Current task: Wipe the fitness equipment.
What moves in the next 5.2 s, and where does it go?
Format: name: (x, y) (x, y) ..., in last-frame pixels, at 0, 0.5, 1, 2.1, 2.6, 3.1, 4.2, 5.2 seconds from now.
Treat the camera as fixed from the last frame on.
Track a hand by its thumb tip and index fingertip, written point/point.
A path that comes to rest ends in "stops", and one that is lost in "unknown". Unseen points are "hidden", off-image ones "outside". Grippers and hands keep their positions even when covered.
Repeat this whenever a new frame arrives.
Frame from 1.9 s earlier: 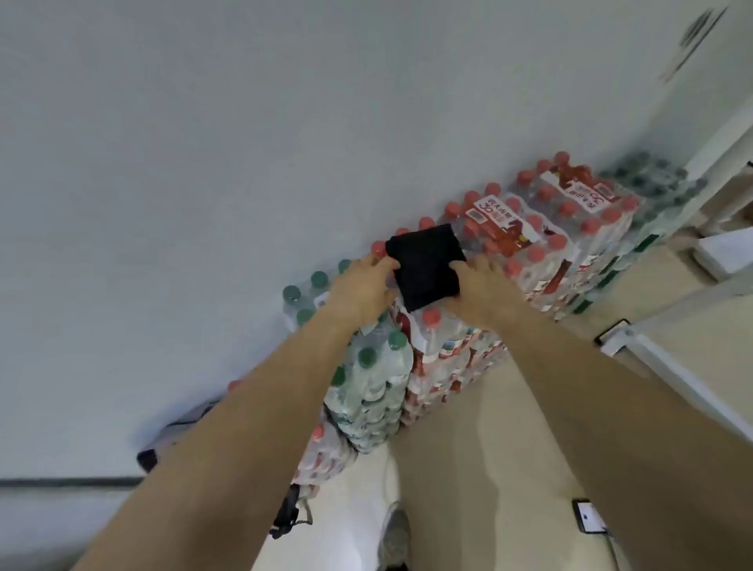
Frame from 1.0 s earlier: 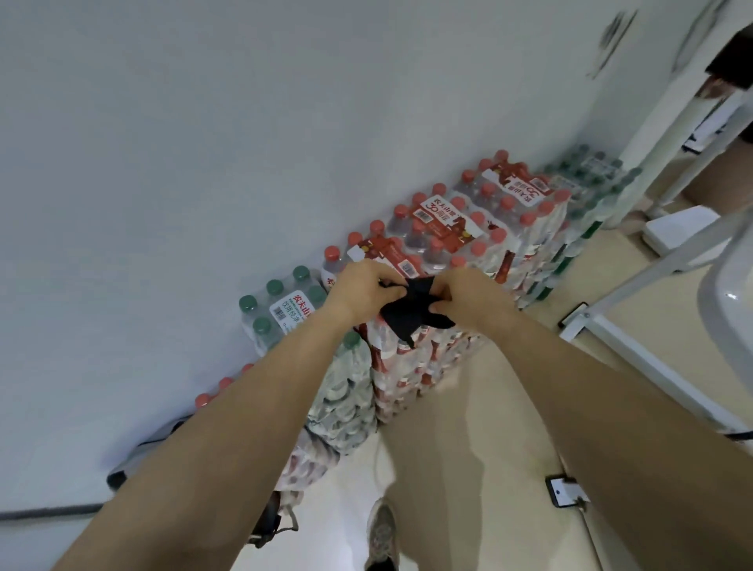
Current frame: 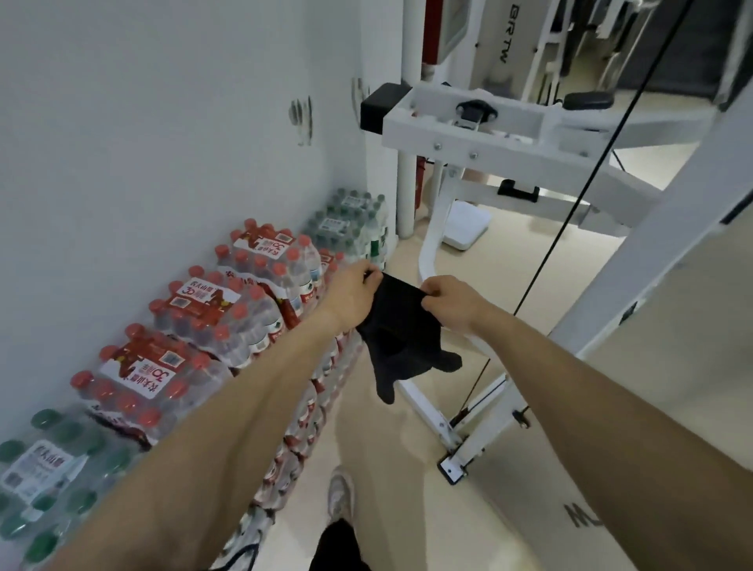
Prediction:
black towel: (402, 332) (432, 290) (444, 297) (429, 273) (435, 244) (443, 223) (432, 251) (434, 298)
left hand: (377, 269)/(379, 279) (397, 246)/(401, 254) (419, 258)/(410, 246) (427, 246)/(426, 239) (439, 214)/(437, 209) (447, 190)/(446, 189) (436, 218)/(438, 216) (429, 274)/(414, 264)
right hand: (427, 301)/(423, 307) (481, 271)/(463, 272) (466, 260)/(463, 254) (432, 248)/(433, 239) (444, 214)/(441, 211) (451, 188)/(444, 199) (441, 219)/(441, 222) (437, 276)/(442, 294)

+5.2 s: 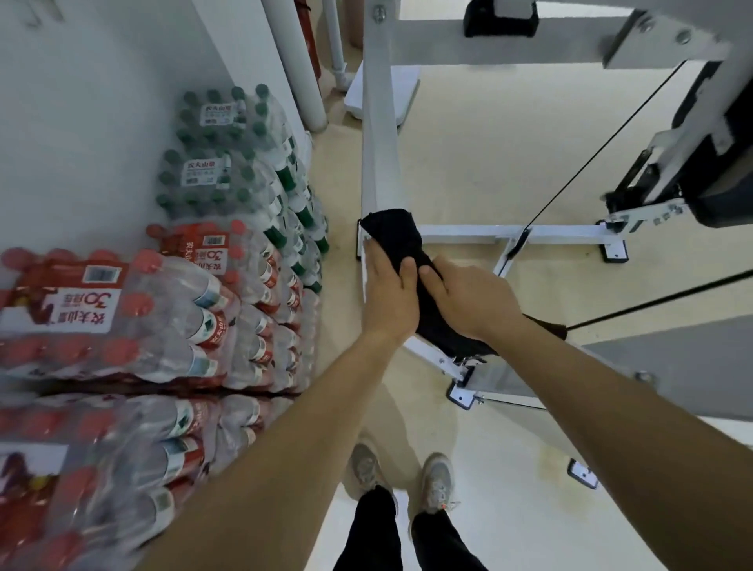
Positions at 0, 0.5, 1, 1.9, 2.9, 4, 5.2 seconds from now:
black towel: (431, 300) (487, 336) (509, 344) (484, 322) (456, 303) (471, 315) (480, 349)
left hand: (408, 257)/(372, 237) (494, 293)/(468, 302) (513, 305)/(491, 311) (475, 285)/(461, 290) (431, 270)/(397, 237) (447, 288)/(399, 281) (469, 292)/(467, 282)
right hand: (427, 264)/(441, 286) (514, 314)/(520, 326) (535, 329)/(543, 335) (500, 320)/(509, 310) (455, 298)/(454, 271) (466, 289)/(451, 275) (491, 323)/(510, 317)

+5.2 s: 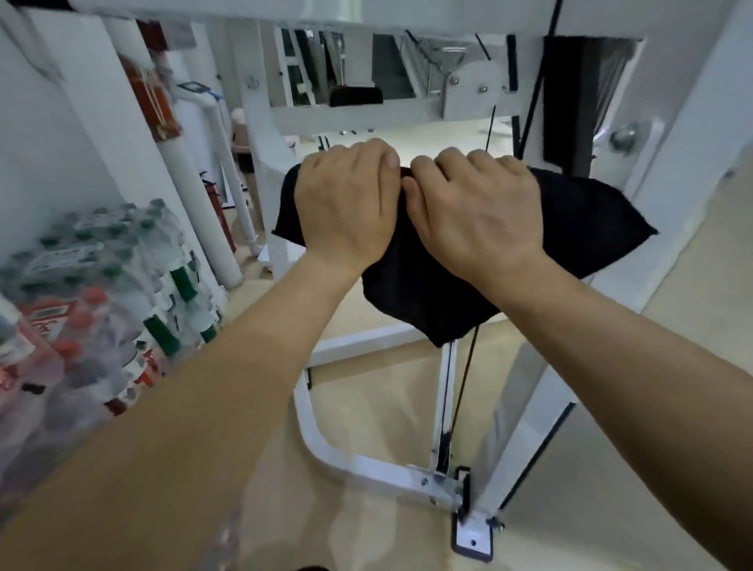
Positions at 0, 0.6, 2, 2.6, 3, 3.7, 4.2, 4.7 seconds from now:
black towel: (429, 261) (413, 246) (467, 259) (377, 269) (331, 482) (337, 478) (328, 453) (326, 460)
left hand: (377, 149)/(377, 170) (365, 144)/(362, 164) (452, 169)/(446, 175) (312, 216)/(299, 200) (307, 434)/(317, 422) (313, 485)/(316, 488) (292, 431)/(292, 430) (305, 434)/(304, 429)
right hand: (418, 169)/(442, 185) (422, 177)/(447, 180) (490, 174)/(503, 185) (377, 227)/(368, 213) (347, 464)/(339, 410) (338, 455)/(356, 454) (334, 414)/(336, 402) (316, 430)/(320, 439)

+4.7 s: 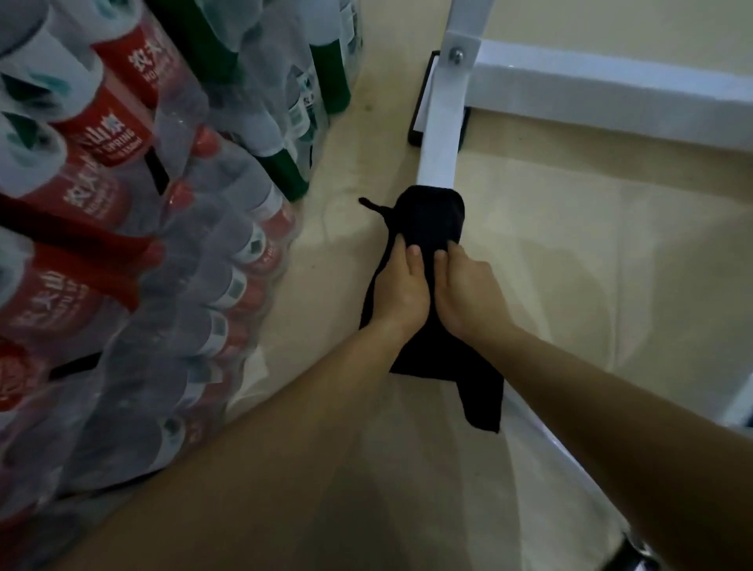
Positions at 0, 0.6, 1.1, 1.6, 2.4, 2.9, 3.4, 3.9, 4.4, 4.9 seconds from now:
black towel: (432, 312) (437, 218) (445, 163) (444, 156) (438, 170) (439, 159) (440, 290) (431, 288) (527, 385) (472, 332)
left hand: (413, 243)/(414, 229) (427, 148)/(436, 147) (435, 84)/(444, 102) (438, 82)/(444, 101) (433, 92)/(442, 102) (433, 82)/(441, 100) (412, 212)/(417, 214) (434, 265)/(443, 228) (531, 361)/(504, 357) (483, 304)/(457, 307)
right hand: (439, 246)/(437, 266) (452, 138)/(440, 146) (459, 76)/(444, 106) (461, 75)/(447, 99) (460, 87)/(448, 106) (460, 82)/(448, 103) (439, 203)/(432, 229) (452, 280)/(453, 301) (548, 386)/(553, 401) (493, 331)/(493, 342)

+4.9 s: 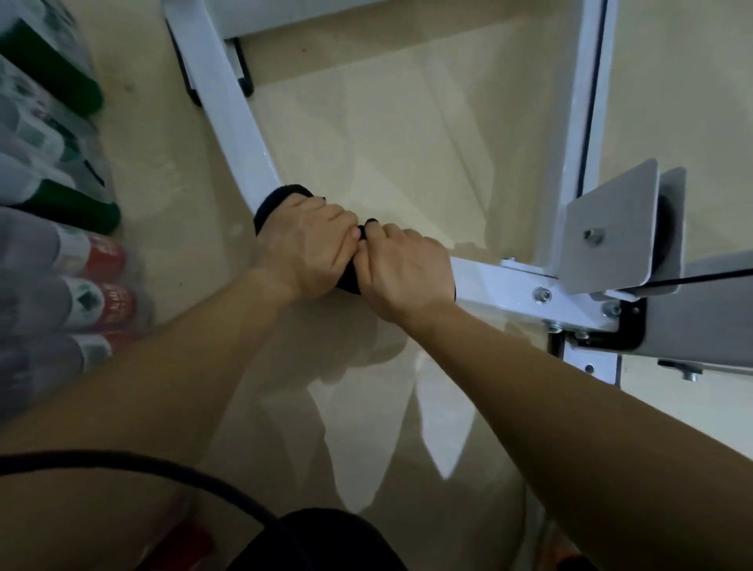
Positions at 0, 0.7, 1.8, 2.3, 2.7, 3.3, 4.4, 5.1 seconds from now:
black towel: (354, 253) (310, 242) (354, 285) (366, 281) (431, 301) (423, 297) (463, 312) (461, 315)
left hand: (348, 223)/(331, 239) (309, 214)/(302, 213) (296, 242)/(257, 232) (291, 234)/(260, 231) (406, 269)/(360, 281) (369, 268)/(326, 276) (447, 294)/(439, 252) (438, 306)/(444, 256)
right hand: (367, 241)/(377, 251) (323, 234)/(342, 241) (362, 256)/(350, 217) (344, 240)/(335, 227) (431, 252)/(432, 269) (403, 248)/(395, 246) (480, 300)/(470, 247) (501, 299)/(487, 253)

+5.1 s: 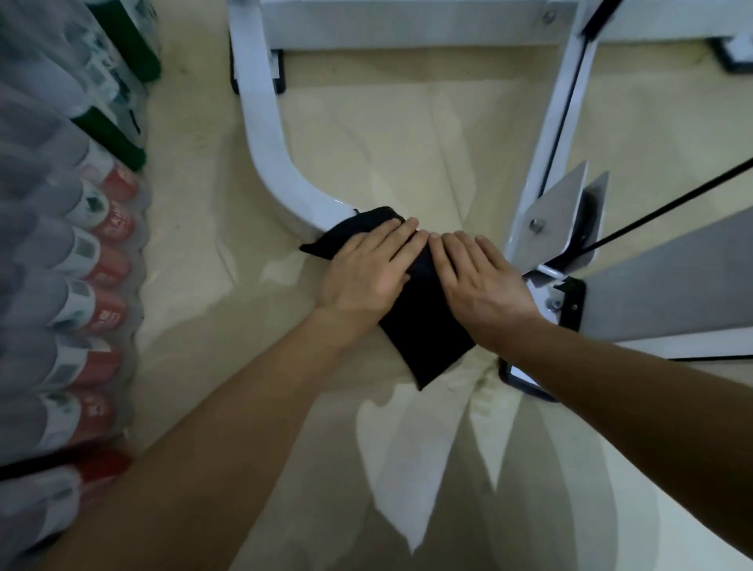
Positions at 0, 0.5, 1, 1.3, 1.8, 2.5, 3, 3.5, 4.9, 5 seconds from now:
black towel: (419, 288) (380, 272) (382, 566) hidden hidden hidden hidden hidden hidden hidden
left hand: (400, 279)/(413, 234) (350, 253)/(326, 214) outside unknown
right hand: (453, 272)/(449, 235) (407, 279)/(411, 228) (440, 564)/(408, 515) unknown

